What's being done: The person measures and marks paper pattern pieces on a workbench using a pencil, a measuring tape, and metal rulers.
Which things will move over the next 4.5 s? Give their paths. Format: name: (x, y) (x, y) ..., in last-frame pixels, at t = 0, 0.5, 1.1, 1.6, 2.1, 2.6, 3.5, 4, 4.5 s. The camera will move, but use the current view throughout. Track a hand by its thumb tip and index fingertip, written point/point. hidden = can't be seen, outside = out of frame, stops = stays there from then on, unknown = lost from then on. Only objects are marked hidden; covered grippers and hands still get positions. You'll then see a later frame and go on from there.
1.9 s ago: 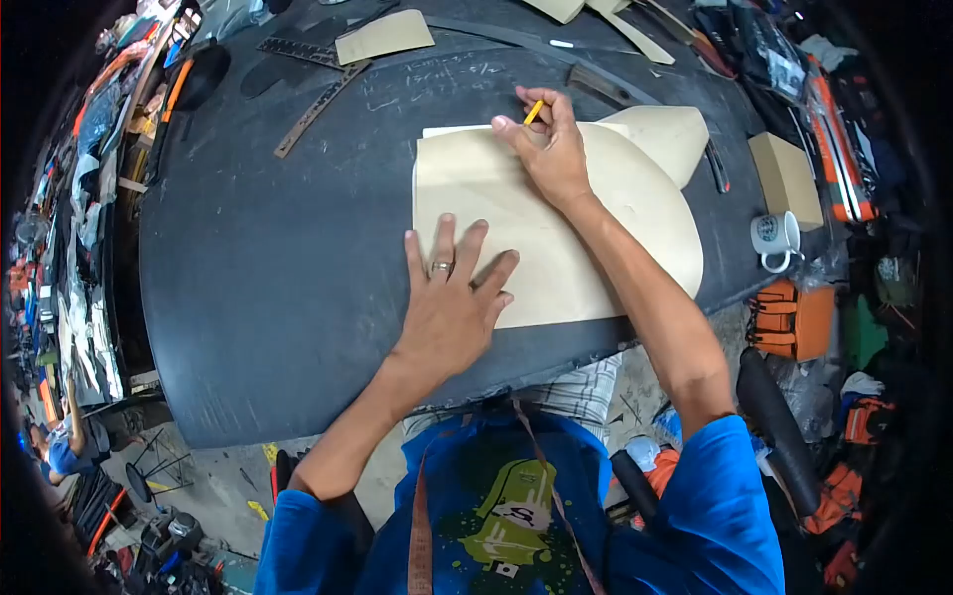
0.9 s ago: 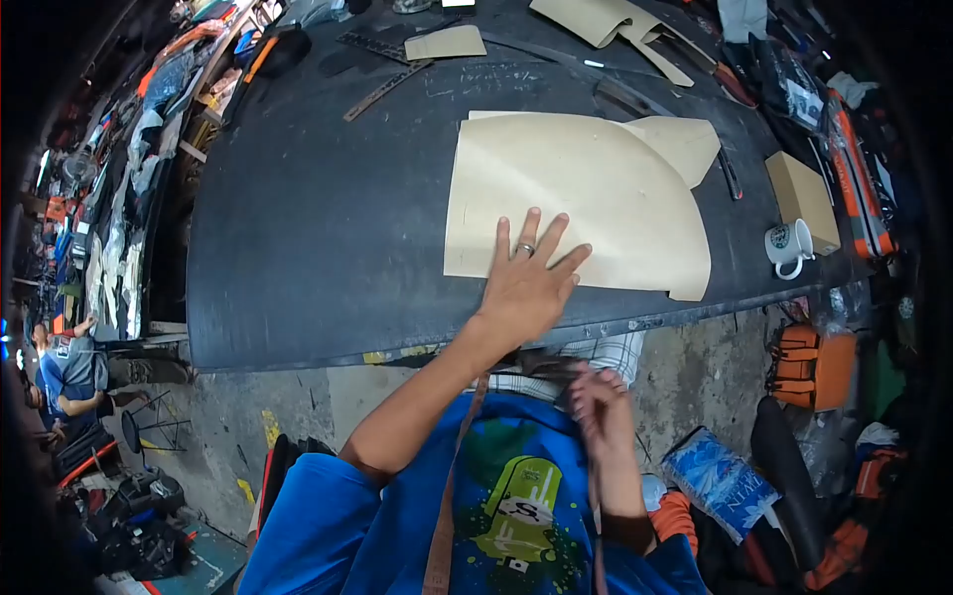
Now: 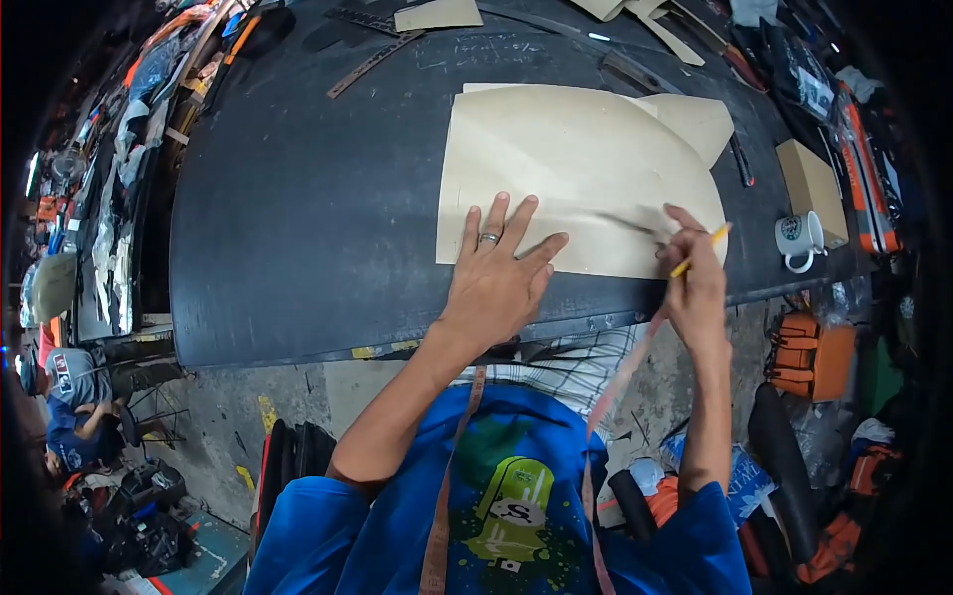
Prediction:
yellow pencil: (700, 250) (643, 226) (644, 192) (657, 176) (616, 182) (612, 200) (600, 210) stops
pink measuring tape: (655, 245) (576, 204) (585, 168) (617, 137) (553, 200) (539, 215) (529, 221) stops
large beige paper pattern: (575, 181) (561, 181) (568, 174) (567, 158) stops
left hand: (543, 264)/(560, 233) (524, 311)/(529, 266) (518, 273)/(517, 234) (496, 239)/(501, 209) (519, 277)/(514, 234) (518, 280)/(513, 237) (521, 283)/(516, 239) (527, 290)/(522, 241) (558, 315)/(548, 257)
right hand: (670, 253)/(678, 241) (607, 228)/(606, 215) (609, 188)/(603, 187) (631, 161)/(623, 169) (586, 194)/(593, 202) (577, 217)/(584, 220) (570, 231)/(569, 225) stops

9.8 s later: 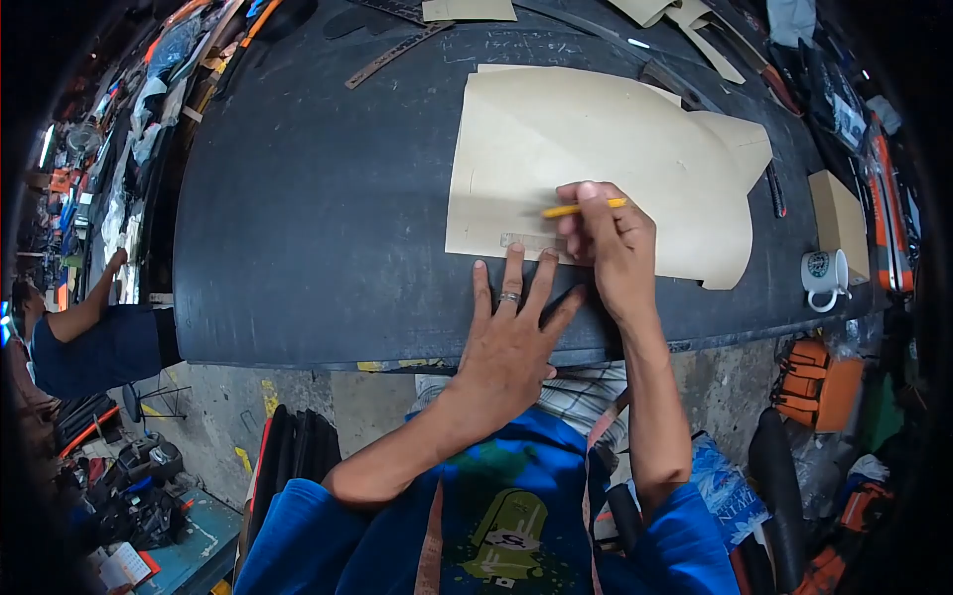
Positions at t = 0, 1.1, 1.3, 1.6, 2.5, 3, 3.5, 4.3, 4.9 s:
yellow pencil: (584, 208) (569, 224) (565, 227) (564, 222) (595, 206) (594, 317) hidden hidden hidden
left hand: (547, 360)/(578, 290) (552, 358)/(578, 289) (552, 359)/(579, 288) (550, 360)/(577, 289) (502, 197)/(526, 145) outside outside outside outside
right hand: (589, 187)/(561, 192) (561, 214)/(550, 225) (556, 216)/(545, 226) (557, 216)/(544, 219) (585, 212)/(567, 209) (583, 281)/(598, 285) (622, 297)/(637, 308) (617, 314)/(624, 325) (579, 233)/(586, 251)

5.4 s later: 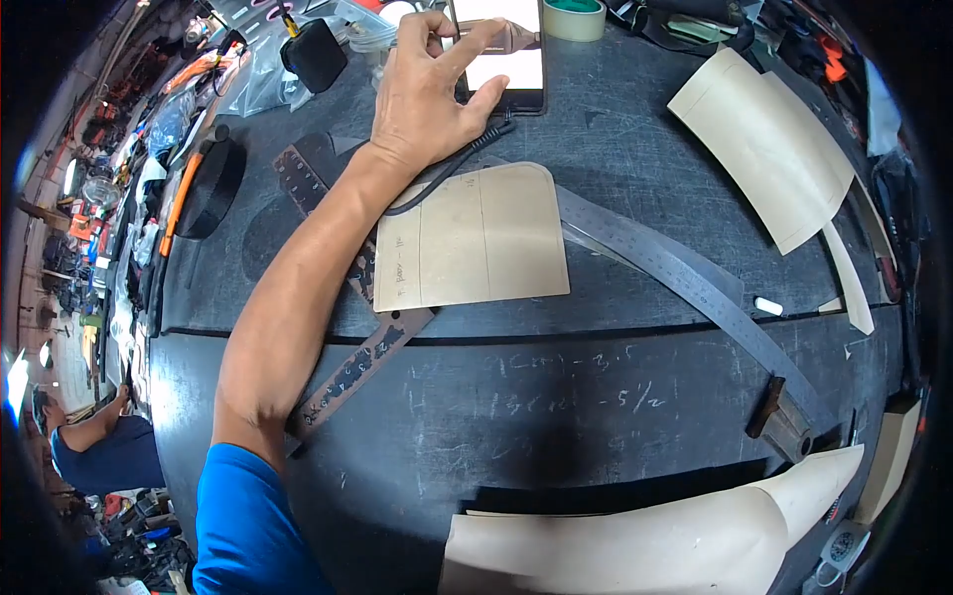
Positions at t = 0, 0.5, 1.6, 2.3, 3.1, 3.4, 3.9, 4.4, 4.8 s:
left hand: (495, 78)/(503, 28) (475, 8)/outside outside outside outside outside outside outside outside
right hand: (599, 553)/(613, 553) (616, 542)/(634, 537) outside outside outside outside outside outside outside

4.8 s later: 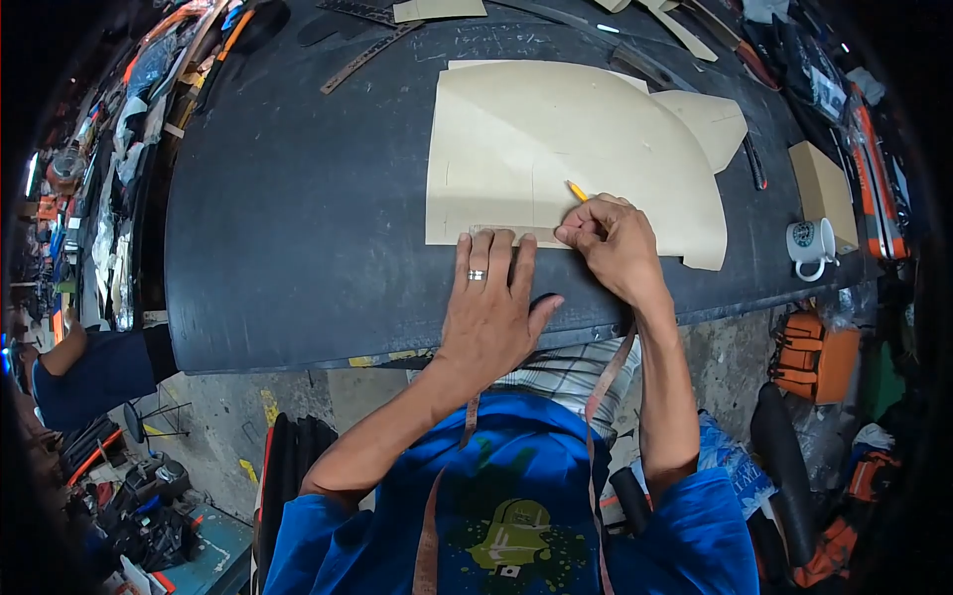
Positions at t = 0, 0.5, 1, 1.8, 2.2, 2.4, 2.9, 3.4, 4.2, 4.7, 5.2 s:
yellow pencil: (584, 199) (587, 200) (589, 202) (485, 209) (477, 212) (472, 211) (478, 210) (541, 162) (569, 154) (571, 155) (590, 147)
pink measuring tape: (538, 235) (539, 233) (536, 232) (517, 240) (509, 241) (506, 240) (505, 239) (523, 236) (543, 179) (546, 173) (536, 170)
left hand: (555, 296)/(530, 236) (554, 296)/(532, 235) (553, 295)/(536, 237) (556, 296)/(531, 243) (560, 297)/(537, 240) (559, 297)/(538, 240) (559, 295)/(537, 241) (556, 296)/(533, 240) (548, 242)/(529, 191) stops
right hand: (567, 232)/(573, 235) (564, 231)/(571, 234) (565, 230)/(572, 225) (480, 206)/(485, 221) (465, 217)/(481, 221) (463, 218)/(480, 221) (468, 214)/(483, 220) (519, 181)/(516, 187) (572, 187)/(568, 188) (571, 184)/(567, 187) (568, 169)/(567, 175)

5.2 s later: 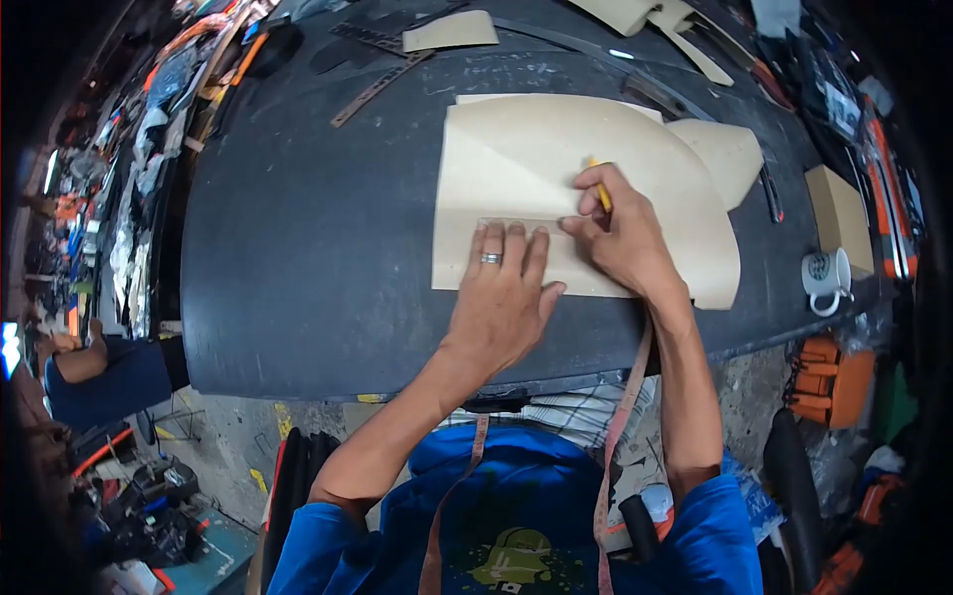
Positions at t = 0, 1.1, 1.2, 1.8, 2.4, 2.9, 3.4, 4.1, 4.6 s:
yellow pencil: (600, 189) (479, 201) (486, 182) (591, 167) (576, 196) (548, 253) (572, 220) (520, 306) (516, 307)
pink measuring tape: (539, 225) (512, 234) (514, 235) (561, 486) stops
L-shaped metal square ruler: (417, 57) (417, 57) (417, 57) (417, 57) (411, 69) (340, 242) (473, 333) (485, 326) (483, 325)
large beige paper pattern: (581, 196) (581, 196) (581, 196) (582, 195) (578, 198) (579, 202) (599, 176) stops
left hand: (558, 284)/(540, 233) (557, 284)/(541, 234) (557, 283)/(539, 236) (459, 229)/(472, 198) (362, 106)/(357, 111) (283, 315)/(292, 304) (377, 351)/(391, 318) (464, 288)/(468, 189) unknown
right hand: (577, 213)/(575, 219) (469, 204)/(481, 212) (474, 194)/(481, 200) (567, 208)/(576, 175) (552, 225)/(564, 189) (527, 289)/(533, 240) (552, 268)/(553, 228) (492, 334)/(498, 308) (491, 334)/(495, 310)

